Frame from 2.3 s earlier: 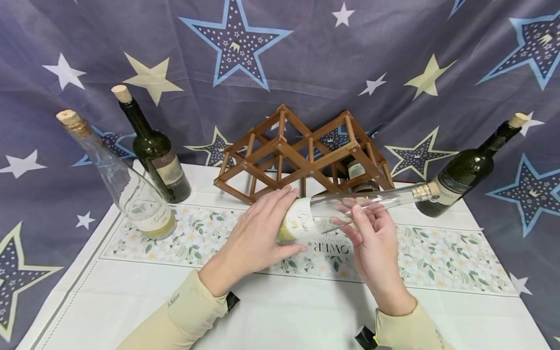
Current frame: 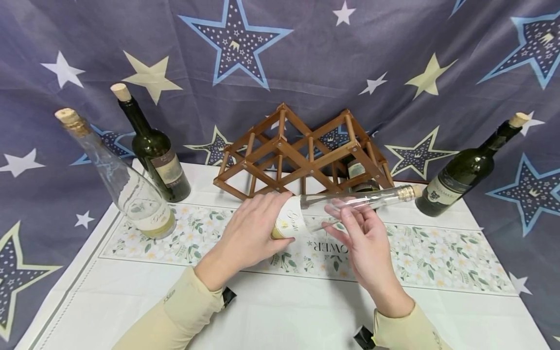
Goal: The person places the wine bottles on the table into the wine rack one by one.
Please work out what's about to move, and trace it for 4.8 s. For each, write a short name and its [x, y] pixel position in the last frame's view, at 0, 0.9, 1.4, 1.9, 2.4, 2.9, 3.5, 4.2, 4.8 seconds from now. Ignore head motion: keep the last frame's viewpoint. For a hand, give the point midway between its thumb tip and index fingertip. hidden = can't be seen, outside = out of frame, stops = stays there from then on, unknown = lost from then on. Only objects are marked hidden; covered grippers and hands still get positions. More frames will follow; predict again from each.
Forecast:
clear glass wine bottle with white and gold label: [322, 211] [315, 205] [313, 205] [315, 208] [317, 215] [320, 222] [321, 227] stops
left hand: [285, 216] [276, 209] [275, 209] [276, 212] [278, 217] [281, 224] [283, 228] stops
right hand: [334, 206] [330, 214] [336, 216] [346, 207] [334, 214] [333, 218] [328, 224] [328, 228] [331, 229]

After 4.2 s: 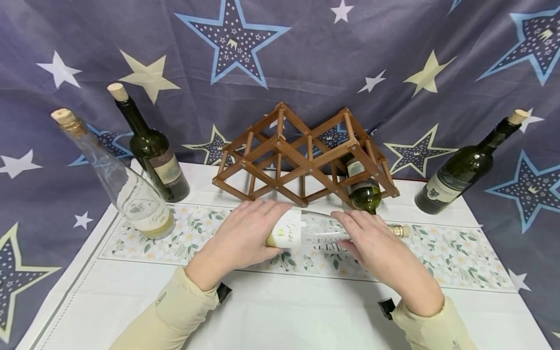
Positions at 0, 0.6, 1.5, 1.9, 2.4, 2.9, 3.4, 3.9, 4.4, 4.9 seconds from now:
clear glass wine bottle with white and gold label: [320, 228] [324, 228] [336, 231] [342, 232] [353, 232] [361, 230] [367, 227] [374, 224] [380, 222] [387, 219]
left hand: [282, 229] [282, 228] [282, 222] [282, 221] [280, 220] [274, 221] [269, 223] [265, 224] [256, 232] [253, 238]
right hand: [327, 227] [331, 228] [344, 231] [351, 233] [363, 236] [373, 236] [380, 235] [386, 234] [392, 235] [398, 234]

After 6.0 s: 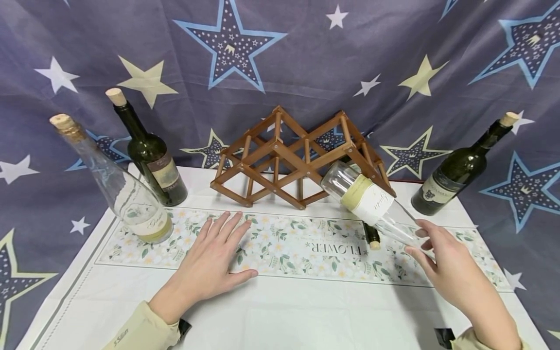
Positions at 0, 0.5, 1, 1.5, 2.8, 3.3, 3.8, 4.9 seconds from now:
clear glass wine bottle with white and gold label: [390, 215] [387, 215] [380, 216] [366, 215] [352, 203] [348, 198] [346, 192] [341, 183]
right hand: [402, 234] [397, 237] [391, 237] [376, 239] [351, 223] [346, 214] [341, 206] [337, 195]

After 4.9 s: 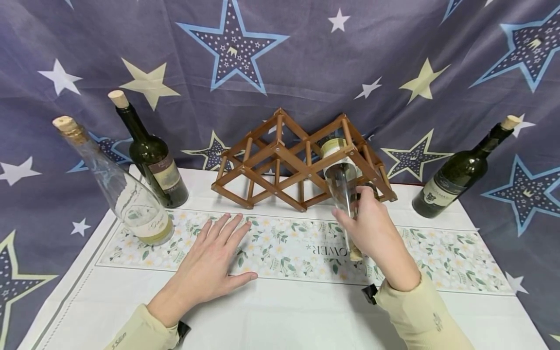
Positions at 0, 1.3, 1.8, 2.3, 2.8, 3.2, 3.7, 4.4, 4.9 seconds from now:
clear glass wine bottle with white and gold label: [342, 186] [339, 177] stops
right hand: [338, 198] [335, 189] [334, 189] [333, 188] [332, 187] [333, 187] [337, 187] [347, 193] [357, 195]

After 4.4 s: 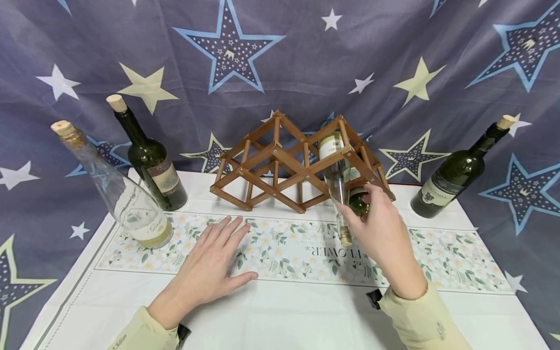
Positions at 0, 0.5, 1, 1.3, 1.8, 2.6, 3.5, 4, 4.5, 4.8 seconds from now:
right hand: [345, 194] [355, 195] [369, 195] [381, 194] [409, 185] [442, 174] [458, 167] stops

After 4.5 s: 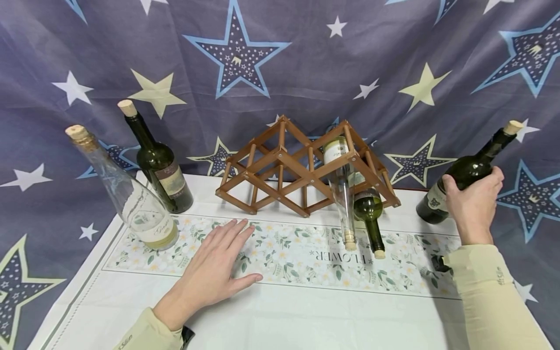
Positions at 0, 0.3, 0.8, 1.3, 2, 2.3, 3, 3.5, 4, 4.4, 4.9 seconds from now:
dark green wine bottle with cork: [464, 178] [466, 177] [470, 176] [474, 174] [469, 173] [464, 175] [440, 190] [419, 197] [405, 201] [392, 207] [381, 216]
left hand: [251, 249] [250, 248] [250, 248] [250, 248] [249, 248] [249, 248] [247, 243] [252, 235] unknown

